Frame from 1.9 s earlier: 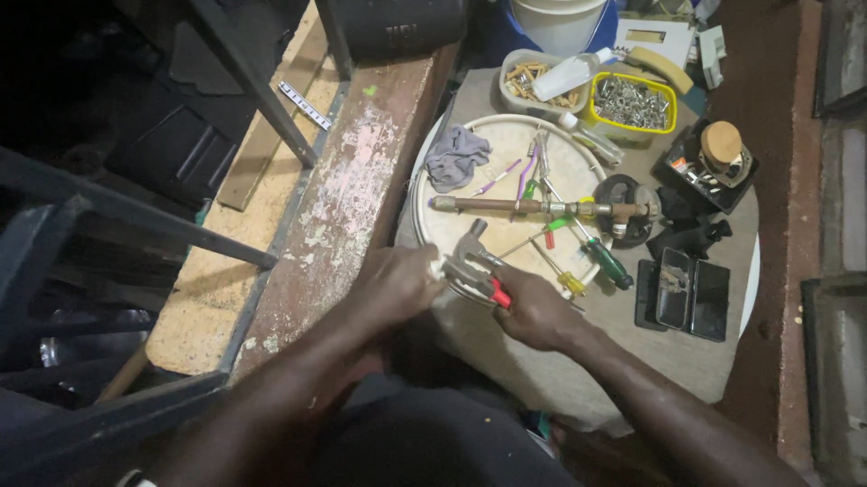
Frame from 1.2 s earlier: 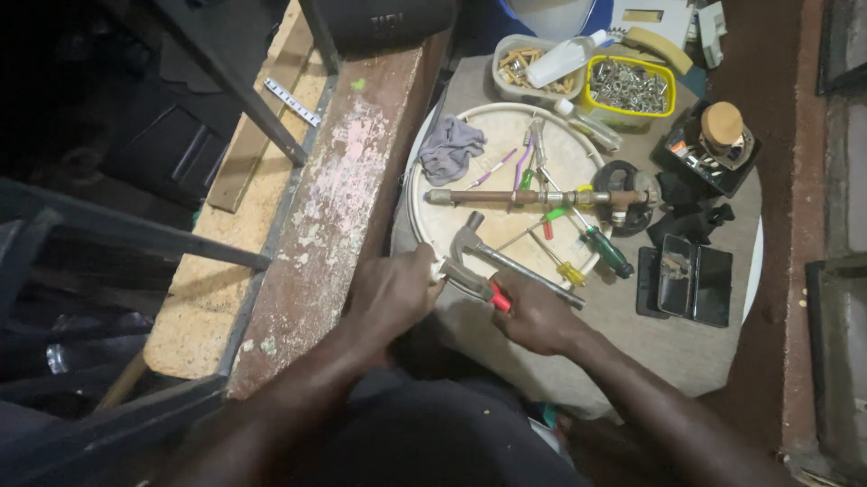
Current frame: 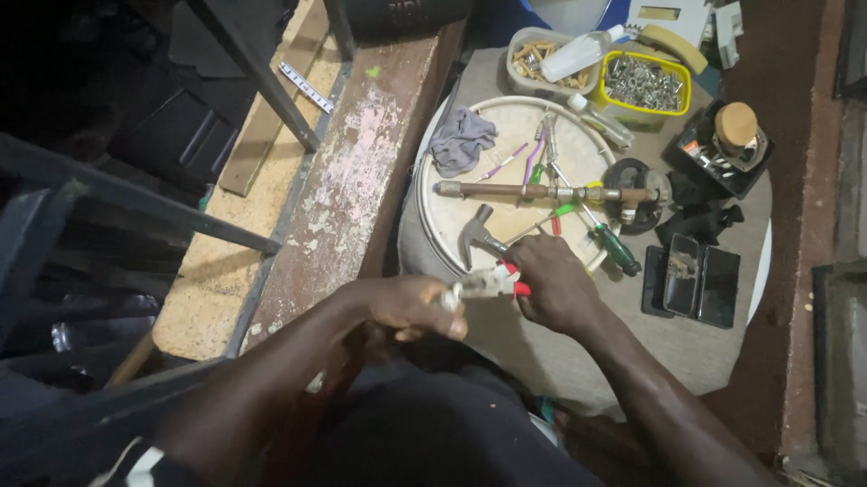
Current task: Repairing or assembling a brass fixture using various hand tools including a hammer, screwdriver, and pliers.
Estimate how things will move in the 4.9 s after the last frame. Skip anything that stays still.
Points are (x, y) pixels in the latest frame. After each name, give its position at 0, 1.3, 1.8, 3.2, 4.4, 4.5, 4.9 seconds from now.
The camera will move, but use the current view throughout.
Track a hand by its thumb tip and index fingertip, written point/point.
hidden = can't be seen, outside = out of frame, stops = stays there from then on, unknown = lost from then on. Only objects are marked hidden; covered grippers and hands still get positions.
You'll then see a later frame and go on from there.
red-handled pliers: (496, 283) (534, 289) (523, 271) (530, 254) (543, 255) stops
short brass and silver fitting: (448, 300) (479, 253) (491, 238) (487, 245) (510, 218) (519, 215) (571, 236)
left hand: (455, 342)/(442, 341) (500, 269)/(501, 259) (502, 255)/(505, 255) (489, 244)/(494, 233) (524, 232)/(509, 218) (539, 230)/(519, 223) (578, 217)/(572, 203)
right hand: (519, 291)/(508, 263) (533, 290)/(524, 295) (519, 283)/(525, 285) (556, 247)/(536, 266) (613, 225)/(627, 218) (602, 222)/(618, 217) (588, 239)/(568, 231)

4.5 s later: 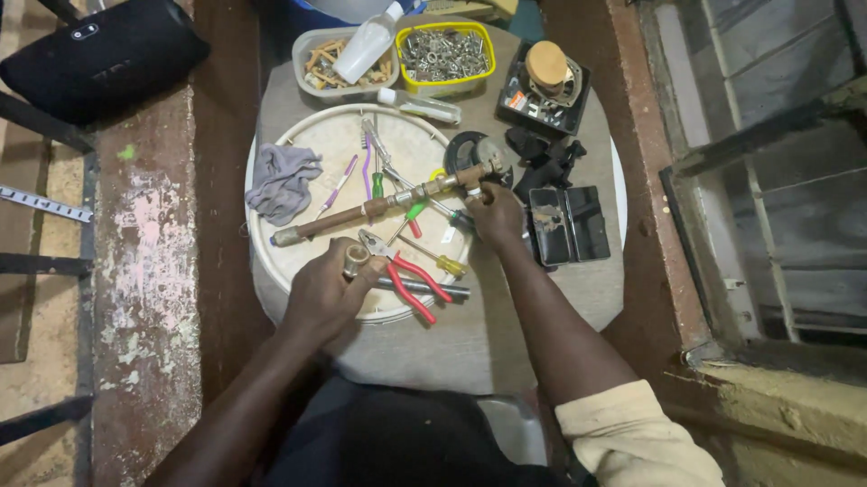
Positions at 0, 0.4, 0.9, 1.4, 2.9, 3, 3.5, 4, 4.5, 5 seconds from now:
short brass and silver fitting: (355, 256) (423, 250) (480, 229) (517, 235) hidden hidden (445, 177) (437, 190) (427, 207) (397, 263)
long copper pipe with brass fittings: (386, 204) (386, 204) (386, 204) (394, 205) (371, 276) (368, 284) (361, 293) (339, 304) (328, 325) (315, 350)
round black speaker driver: (477, 162) (477, 162) (477, 162) (477, 162) (420, 173) (416, 181) (411, 186) (425, 191) (409, 199) (409, 199)
left hand: (380, 266)/(363, 261) (418, 231)/(417, 208) (464, 214)/(458, 164) (495, 181)/(469, 161) (435, 168)/(436, 210) (430, 181)/(434, 218) (427, 206)/(430, 237) (390, 208)/(389, 226) (366, 234)/(369, 253) (366, 246)/(357, 262)
right hand: (468, 199)/(483, 186) (436, 252)/(419, 244) (496, 237)/(470, 216) (531, 238)/(519, 225) (458, 171)/(458, 161) (463, 172)/(462, 163) (423, 186)/(436, 175) (441, 196)/(447, 186) (443, 195)/(423, 181) (397, 278)/(402, 254)

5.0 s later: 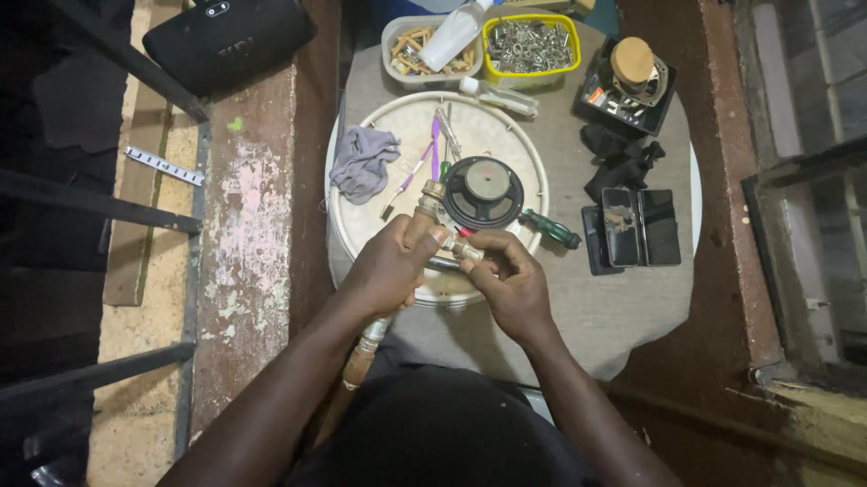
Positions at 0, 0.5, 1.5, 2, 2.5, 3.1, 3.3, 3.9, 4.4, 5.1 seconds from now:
short brass and silver fitting: (466, 250) (470, 255) (481, 259) (484, 263) (489, 274) (493, 274) (490, 280) (485, 274) stops
long copper pipe with brass fittings: (378, 325) (383, 332) (394, 314) (396, 306) (404, 305) (407, 303) (408, 305) (404, 300) (409, 298) (409, 294)
left hand: (444, 231)/(430, 246) (453, 244)/(427, 242) (453, 265)/(451, 269) (461, 271)/(464, 265) (461, 290)/(465, 278) (463, 286)/(457, 278) (466, 290)/(456, 287) (458, 283)/(447, 283) (464, 282)/(454, 281) (468, 272)/(465, 278)
right hand: (465, 265)/(471, 242) (484, 258)/(474, 242) (485, 276)/(482, 246) (495, 275)/(481, 251) (511, 264)/(486, 277) (500, 281)/(486, 264) (510, 268)/(500, 299) (513, 257)/(496, 305) (508, 263)/(491, 294) (485, 279)/(482, 275)

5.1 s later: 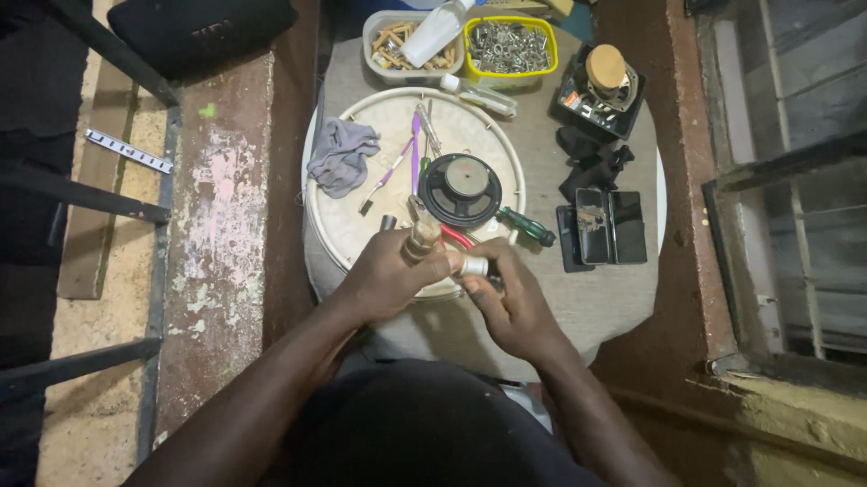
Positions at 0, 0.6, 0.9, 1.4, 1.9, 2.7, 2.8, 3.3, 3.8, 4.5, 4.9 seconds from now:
short brass and silver fitting: (471, 265) (468, 251) (459, 253) (462, 255) (451, 251) (477, 228) (481, 229) (491, 211) (519, 172) (490, 229) (474, 225)
long copper pipe with brass fittings: (394, 285) (400, 287) (402, 284) (398, 289) (395, 288) (410, 281) (412, 277) (415, 258) (388, 223) (397, 186) (392, 196)
left hand: (454, 264)/(450, 271) (446, 247)/(439, 264) (444, 236)/(443, 256) (427, 230)/(434, 244) (413, 212)/(423, 241) (480, 189)/(465, 215) (476, 176)/(461, 217) (463, 157)/(460, 194) (410, 99)/(406, 140) (425, 194)/(419, 188) (462, 246)/(453, 226)
right hand: (472, 271)/(467, 268) (471, 266)/(471, 248) (477, 236)/(465, 256) (442, 254)/(441, 251) (435, 265)/(439, 244) (471, 247)/(481, 230) (474, 237)/(478, 218) (471, 220)/(477, 204) (504, 174)/(520, 166) (490, 233)/(483, 226) (488, 227)/(491, 209)

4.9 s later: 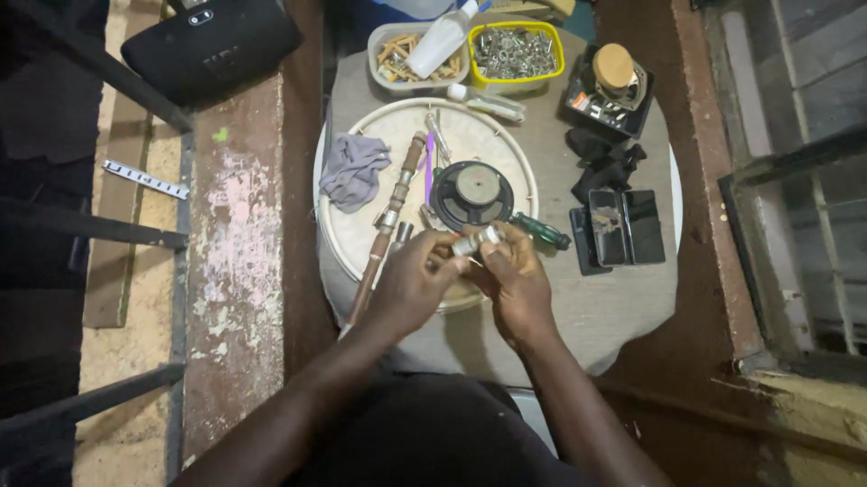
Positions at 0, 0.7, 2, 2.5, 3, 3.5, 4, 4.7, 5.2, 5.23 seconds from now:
short brass and silver fitting: (475, 242) (446, 273) (464, 281) (461, 272) (473, 292) (471, 284) (467, 277) (458, 280) stops
left hand: (465, 265)/(454, 243) (431, 250)/(428, 266) (450, 252)/(444, 268) (447, 250)/(443, 264) (469, 269)/(447, 277) (461, 270)/(455, 270) (458, 251)/(445, 279) (454, 256)/(443, 272) (447, 258)/(441, 275) (444, 259)/(439, 275)
right hand: (489, 244)/(493, 224) (444, 291)/(456, 261) (469, 297)/(464, 287) (457, 278)/(469, 283) (485, 272)/(482, 318) (491, 281)/(469, 274) (470, 287)/(480, 292) (478, 275)/(471, 318) (476, 275)/(461, 319) (472, 278)/(459, 313)

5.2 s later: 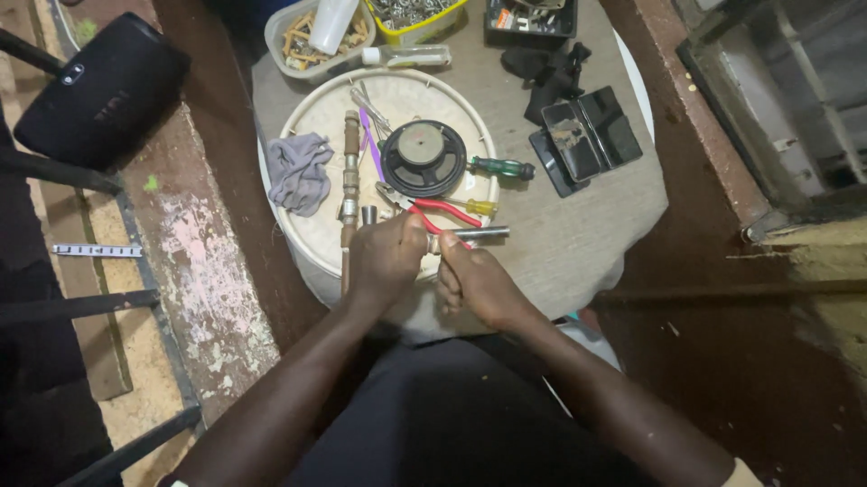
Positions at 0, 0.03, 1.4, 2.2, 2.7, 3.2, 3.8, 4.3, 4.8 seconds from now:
short brass and silver fitting: (433, 243) (432, 244) (442, 264) (442, 255) (428, 261) (429, 261) (435, 262) (446, 265) (447, 271)
left hand: (414, 226)/(416, 245) (413, 229)/(415, 246) (450, 266)/(426, 264) (429, 251)/(419, 262) (418, 220)/(419, 264) (417, 235)/(413, 254) (424, 237)/(418, 263) (447, 257)/(428, 267) (453, 243)/(430, 252)
right hand: (451, 234)/(451, 281) (447, 238)/(447, 277) (454, 240)/(439, 286) (449, 248)/(461, 297) (458, 241)/(456, 278) (448, 241)/(445, 283) (447, 253)/(437, 288) (456, 248)/(439, 284) (456, 243)/(442, 281)

